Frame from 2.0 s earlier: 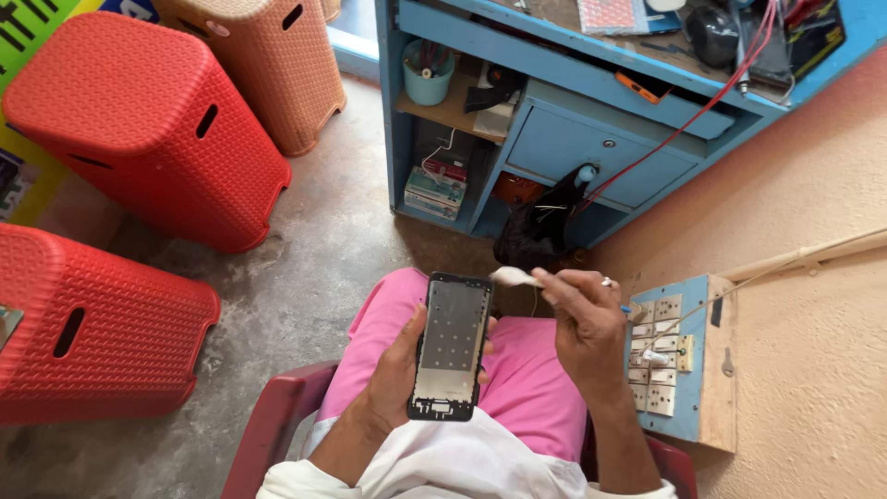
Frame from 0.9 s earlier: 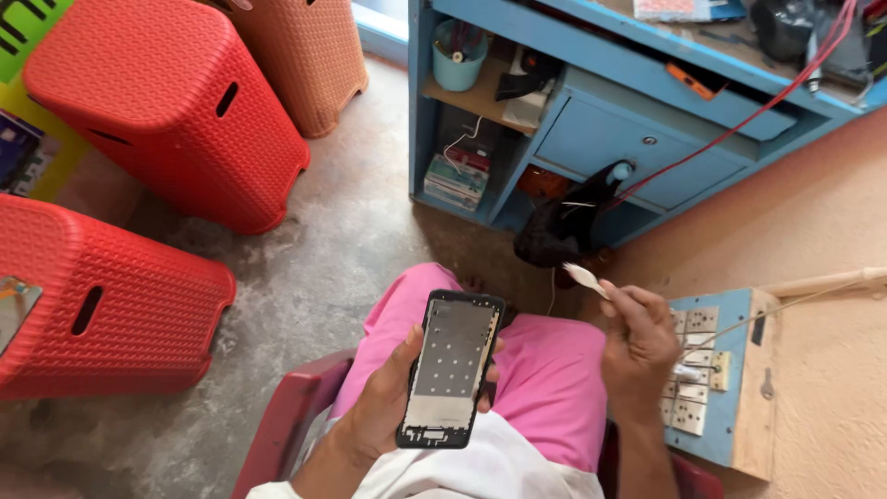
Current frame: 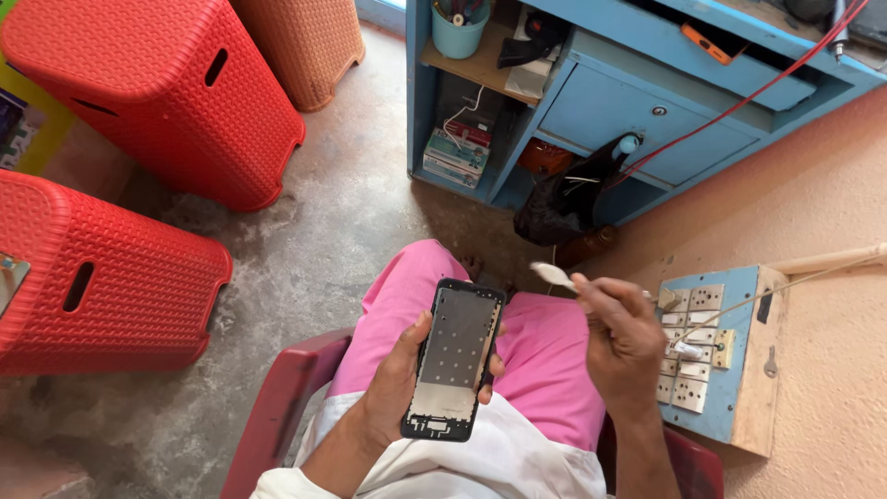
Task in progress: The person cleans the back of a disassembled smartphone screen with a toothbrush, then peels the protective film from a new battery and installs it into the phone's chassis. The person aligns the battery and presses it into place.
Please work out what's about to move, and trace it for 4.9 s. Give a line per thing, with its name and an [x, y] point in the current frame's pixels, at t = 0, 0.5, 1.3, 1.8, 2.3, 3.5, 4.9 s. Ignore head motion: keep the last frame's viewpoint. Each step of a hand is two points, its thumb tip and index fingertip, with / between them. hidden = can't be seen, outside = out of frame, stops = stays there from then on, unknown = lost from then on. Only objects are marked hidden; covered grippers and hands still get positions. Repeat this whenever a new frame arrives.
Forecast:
black disassembled smartphone frame: [453, 360] [453, 327] [453, 276] [453, 259] [433, 254] [422, 248] [431, 269]
white and blue toothbrush: [588, 290] [521, 296] [534, 282] [447, 282] [463, 353] [446, 350] [464, 316]
left hand: [426, 308]/[493, 324] [423, 291]/[480, 286] [413, 246]/[445, 206] [407, 247]/[444, 207] [379, 229]/[439, 201] [369, 220]/[435, 193] [377, 244]/[444, 218]
right hand: [576, 305]/[568, 282] [520, 321]/[518, 296] [529, 307]/[539, 277] [460, 312]/[451, 277] [496, 370]/[484, 340] [469, 368]/[454, 335] [482, 334]/[473, 302]

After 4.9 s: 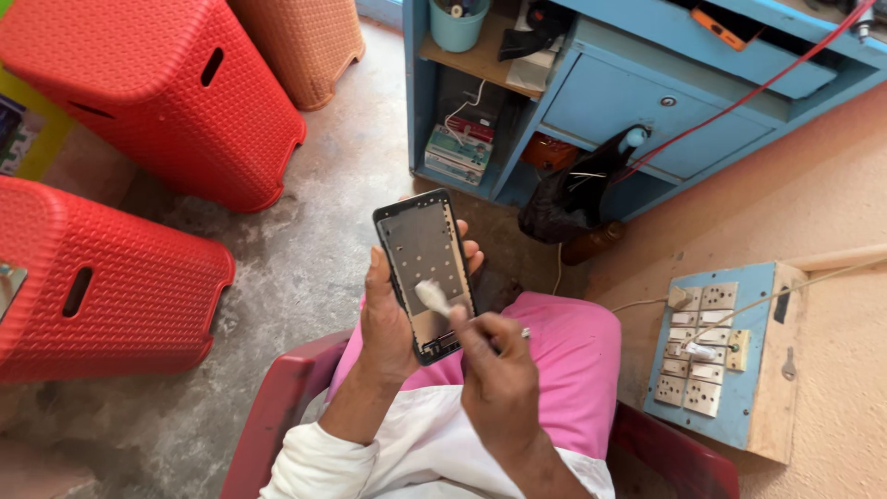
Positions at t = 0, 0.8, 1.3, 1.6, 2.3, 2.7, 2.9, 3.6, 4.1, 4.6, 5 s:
black disassembled smartphone frame: [425, 274] [422, 274] [404, 274] [411, 269] [429, 278] [434, 277] [433, 277] [435, 279] [434, 279] [437, 281] [463, 294]
white and blue toothbrush: [460, 322] [466, 276] [493, 329] [547, 339] [494, 348] [499, 339] [501, 335] [536, 337] [508, 334] [527, 329] [507, 327]
left hand: [369, 250]/[438, 222] [366, 254]/[437, 220] [344, 244]/[425, 210] [349, 234]/[421, 206] [372, 243]/[441, 219] [377, 244]/[443, 219] [378, 245]/[442, 220] [381, 234]/[445, 216] [379, 240]/[444, 222] [384, 241]/[453, 223] [418, 265]/[460, 217]
right hand: [479, 340]/[469, 308] [485, 302]/[477, 265] [482, 352]/[480, 322] [526, 343]/[534, 327] [457, 339]/[456, 319] [462, 329]/[461, 312] [464, 330]/[464, 307] [524, 355]/[536, 308] [495, 354]/[495, 318] [491, 331]/[489, 313] [480, 338]/[473, 326]

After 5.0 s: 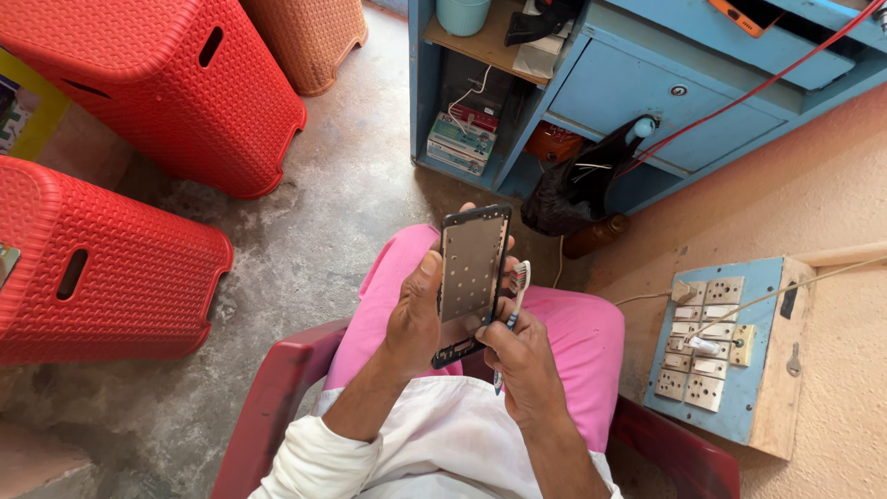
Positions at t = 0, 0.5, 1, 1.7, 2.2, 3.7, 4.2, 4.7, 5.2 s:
black disassembled smartphone frame: [470, 284] [471, 286] [425, 253] [407, 245] [423, 256] [437, 264] [459, 278] [471, 287] [479, 294]
white and blue toothbrush: [513, 319] [514, 320] [504, 345] [534, 320] [505, 352] [497, 316] [548, 315] [535, 288] [546, 293]
left hand: [427, 252]/[469, 206] [425, 257]/[470, 211] [370, 220]/[436, 194] [342, 216]/[409, 180] [364, 228]/[429, 195] [380, 236]/[448, 210] [409, 231]/[476, 223] [421, 247]/[483, 231] [430, 254]/[500, 243]
right hand: [485, 329]/[478, 317] [485, 326]/[480, 321] [487, 346]/[509, 314] [525, 320]/[539, 296] [499, 369]/[505, 359] [497, 330]/[507, 330] [536, 327]/[527, 315] [504, 294]/[502, 293] [517, 284]/[511, 294]

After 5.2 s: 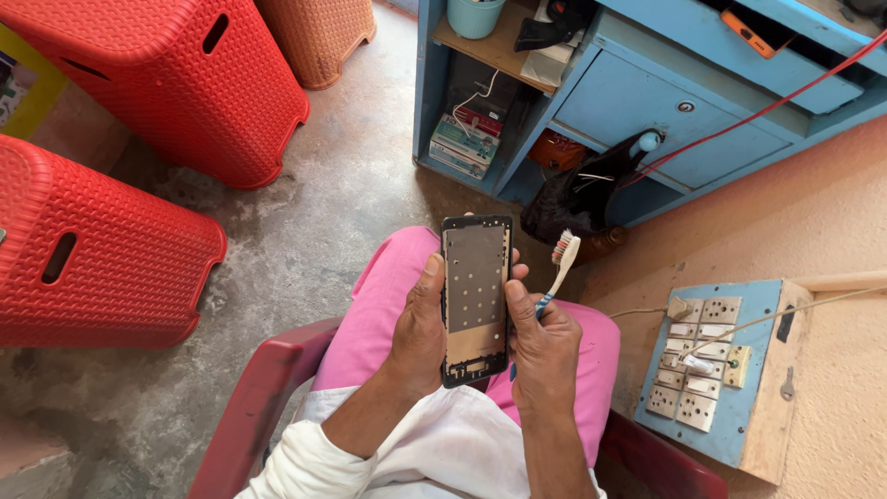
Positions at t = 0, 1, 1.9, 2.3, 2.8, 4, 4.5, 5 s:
black disassembled smartphone frame: [475, 299] [456, 287] [434, 275] [446, 283] [436, 265] [465, 288] [448, 273] [429, 258]
white and blue toothbrush: [543, 301] [539, 330] [507, 368] [506, 306] [543, 366] [535, 327] [499, 334] [513, 366]
left hand: [428, 257]/[499, 248] [408, 248]/[471, 230] [378, 236]/[446, 213] [391, 243]/[463, 222] [379, 228]/[450, 204] [417, 250]/[481, 231] [396, 243]/[461, 218] [368, 224]/[443, 197]
right hand: [515, 290]/[508, 301] [524, 342]/[523, 317] [508, 381]/[513, 362] [510, 324]/[516, 303] [535, 381]/[532, 358] [513, 316]/[496, 336] [500, 363]/[504, 327] [502, 390]/[515, 351]

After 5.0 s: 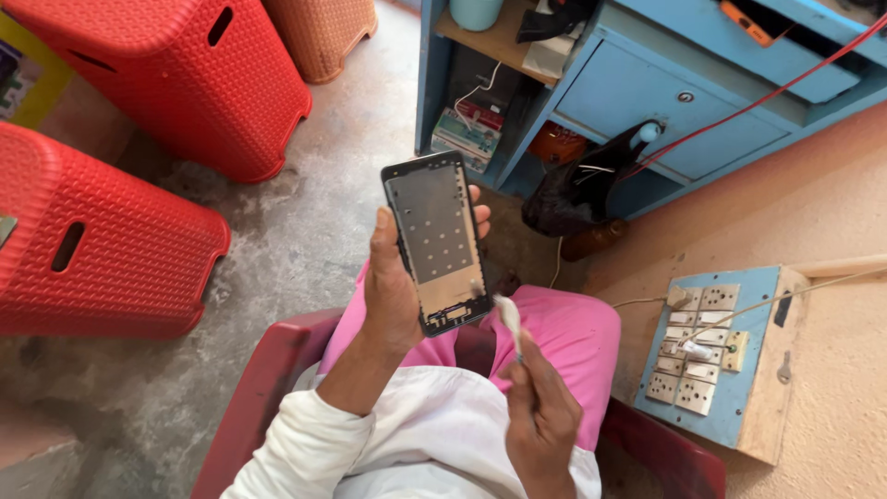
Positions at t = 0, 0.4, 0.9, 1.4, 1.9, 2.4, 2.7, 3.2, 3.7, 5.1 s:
black disassembled smartphone frame: [437, 243] [444, 239] [463, 263] [442, 250] [473, 275] [511, 321] [511, 321] [518, 334] [506, 326] [504, 326]
white and blue toothbrush: [518, 352] [516, 318] [513, 265] [453, 339] [577, 306] [585, 256] [581, 258] [581, 266] [614, 276] [591, 283]
left hand: [378, 208]/[451, 183] [383, 202]/[458, 178] [410, 224]/[476, 207] [389, 211]/[455, 187] [437, 218]/[511, 227] [481, 257]/[555, 282] [484, 262]/[553, 287] [496, 268]/[556, 292] [487, 269]/[546, 283] [485, 267]/[544, 286]
right hand: [507, 376]/[520, 338] [476, 375]/[467, 369] [503, 294]/[520, 255] [466, 368]/[456, 332] [576, 325]/[584, 297] [609, 274]/[590, 252] [609, 283]/[588, 257] [614, 278]/[583, 252] [617, 277]/[594, 248] [601, 288]/[582, 263]

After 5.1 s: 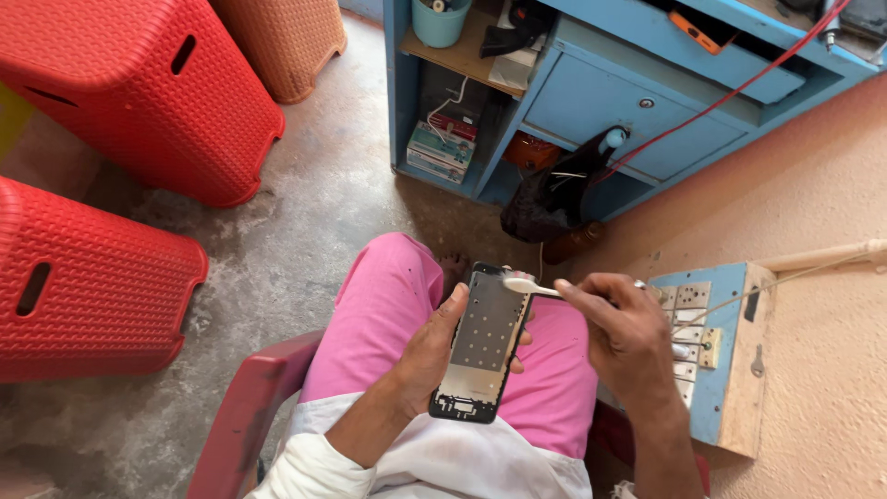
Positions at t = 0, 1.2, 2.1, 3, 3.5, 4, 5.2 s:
black disassembled smartphone frame: [481, 342] [478, 344] [476, 340] [473, 340] [473, 343] [476, 332] [442, 277]
white and blue toothbrush: [564, 295] [572, 293] [623, 312] [588, 301] [530, 282] [503, 287] [472, 367]
left hand: [458, 284]/[518, 300] [461, 289]/[513, 300] [452, 273]/[521, 296] [454, 281]/[515, 301] [452, 280]/[514, 299] [451, 278]/[503, 278] [387, 228]/[468, 224]
right hand: [574, 298]/[553, 275] [575, 291]/[554, 264] [630, 329]/[626, 305] [602, 314]/[583, 288] [560, 298]/[537, 275] [513, 322]/[511, 291] [504, 373]/[501, 354]

